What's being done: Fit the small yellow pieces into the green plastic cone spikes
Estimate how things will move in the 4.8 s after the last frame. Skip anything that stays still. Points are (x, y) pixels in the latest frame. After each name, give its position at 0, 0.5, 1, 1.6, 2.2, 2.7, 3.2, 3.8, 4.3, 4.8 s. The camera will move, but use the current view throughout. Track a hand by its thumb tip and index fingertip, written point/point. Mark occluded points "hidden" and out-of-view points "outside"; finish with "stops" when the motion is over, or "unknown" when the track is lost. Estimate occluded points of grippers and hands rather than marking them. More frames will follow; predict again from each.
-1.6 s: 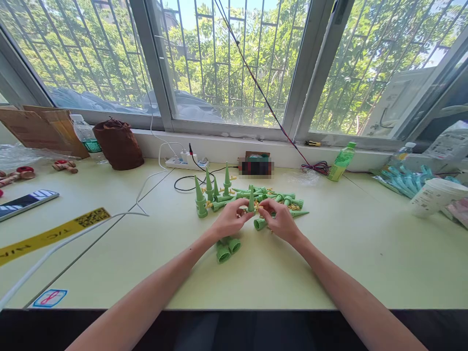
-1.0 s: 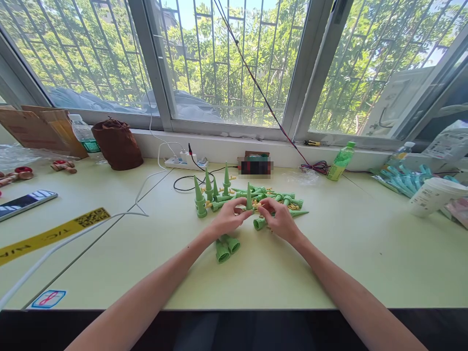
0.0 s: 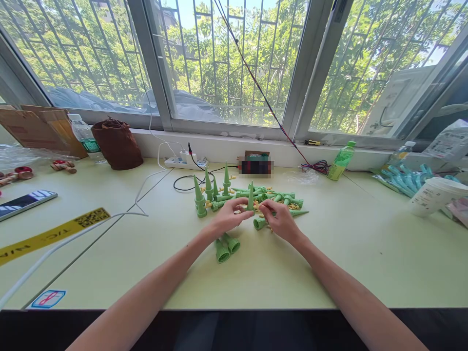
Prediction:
green plastic cone spike: (251, 200) (248, 199) (248, 201) (245, 207) (245, 208) stops

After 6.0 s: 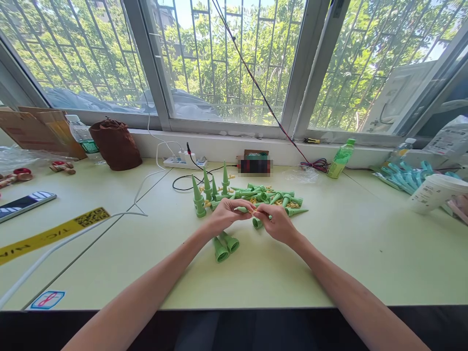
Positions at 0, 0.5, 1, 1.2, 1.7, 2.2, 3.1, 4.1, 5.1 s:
green plastic cone spike: (242, 210) (241, 210) (242, 210) (241, 210) (249, 200) (252, 197) (253, 204) (249, 210) (245, 208)
left hand: (253, 217)/(254, 212) (252, 217)/(254, 214) (253, 217)/(254, 214) (252, 217)/(253, 214) (255, 215)/(255, 200) (255, 211)/(252, 200) (237, 198)/(236, 203) (238, 211)/(237, 215) (234, 202)/(234, 207)
right hand: (255, 212)/(259, 221) (255, 212)/(261, 222) (255, 213)/(262, 224) (255, 213)/(262, 224) (260, 204)/(265, 217) (261, 202)/(260, 207) (257, 207)/(256, 207) (255, 212)/(254, 213) (253, 210)/(249, 212)

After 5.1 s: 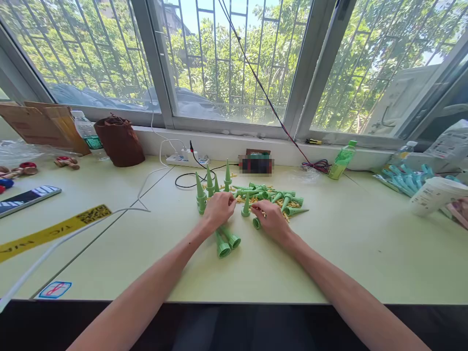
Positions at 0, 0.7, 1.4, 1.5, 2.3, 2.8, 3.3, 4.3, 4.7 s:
green plastic cone spike: (222, 244) (222, 244) (222, 244) (222, 244) (230, 233) (234, 225) (234, 227) (240, 200) (241, 202)
green plastic cone spike: (231, 237) (231, 237) (231, 237) (231, 237) (239, 229) (243, 223) stops
left hand: (236, 201)/(235, 206) (249, 198)/(249, 200) (248, 217)/(237, 226) (246, 220)/(233, 228) (241, 222)/(235, 226) (242, 210)/(241, 214) (239, 220)/(231, 217) (242, 197)/(239, 192) (246, 198)/(240, 199)
right hand: (254, 209)/(250, 210) (261, 202)/(259, 195) (260, 202)/(259, 206) (261, 202)/(259, 206) (261, 201)/(259, 205) (262, 200)/(260, 205) (263, 200)/(261, 205) (263, 200)/(260, 202) (262, 201)/(260, 206)

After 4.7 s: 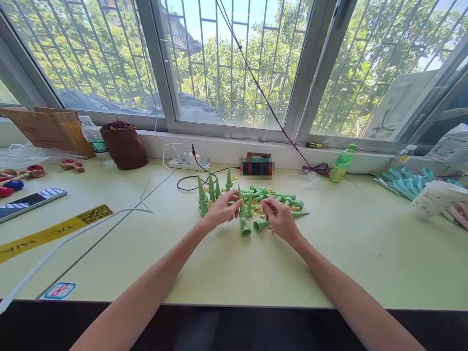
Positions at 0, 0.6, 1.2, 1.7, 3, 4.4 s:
left hand: (246, 201)/(241, 202) (250, 201)/(245, 205) (253, 205)/(242, 207) (252, 203)/(246, 208) (253, 208)/(245, 210) (257, 210)/(248, 212)
right hand: (263, 204)/(261, 208) (259, 210)/(255, 209) (258, 210)/(256, 210) (258, 211)/(255, 210) (256, 213)/(254, 212) (255, 214)/(253, 214)

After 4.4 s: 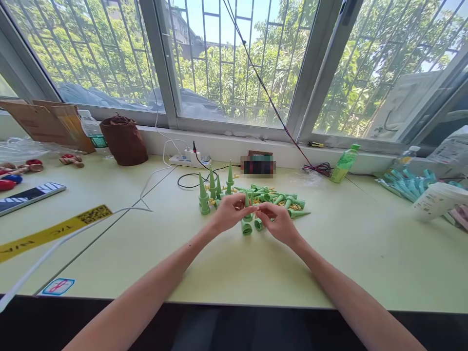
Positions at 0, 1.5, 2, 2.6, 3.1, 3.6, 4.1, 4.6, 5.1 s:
left hand: (258, 209)/(249, 211) (256, 208)/(251, 214) (257, 213)/(255, 214) (257, 218)/(256, 216) (257, 217)/(257, 215) (257, 211)/(257, 207) (257, 212)/(257, 209) stops
right hand: (256, 212)/(254, 213) (256, 211)/(261, 219) (258, 208)/(262, 219) (260, 206)/(268, 220) (261, 205)/(267, 220) (258, 210)/(254, 206) (257, 210)/(256, 213) (258, 209)/(262, 221) (259, 208)/(266, 224)

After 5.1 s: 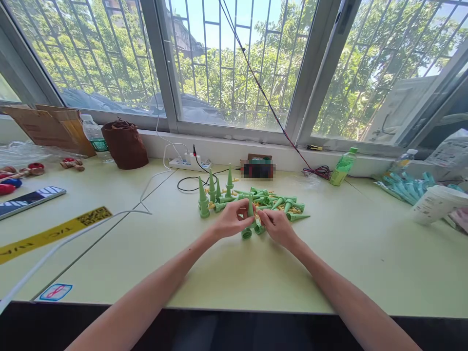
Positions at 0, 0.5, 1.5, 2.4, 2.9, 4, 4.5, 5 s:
right hand: (259, 211)/(266, 227) (256, 214)/(256, 213) (258, 211)/(263, 222) (257, 216)/(255, 216) (258, 214)/(264, 227) (259, 213)/(260, 221) (260, 211)/(267, 228) (259, 212)/(259, 218)

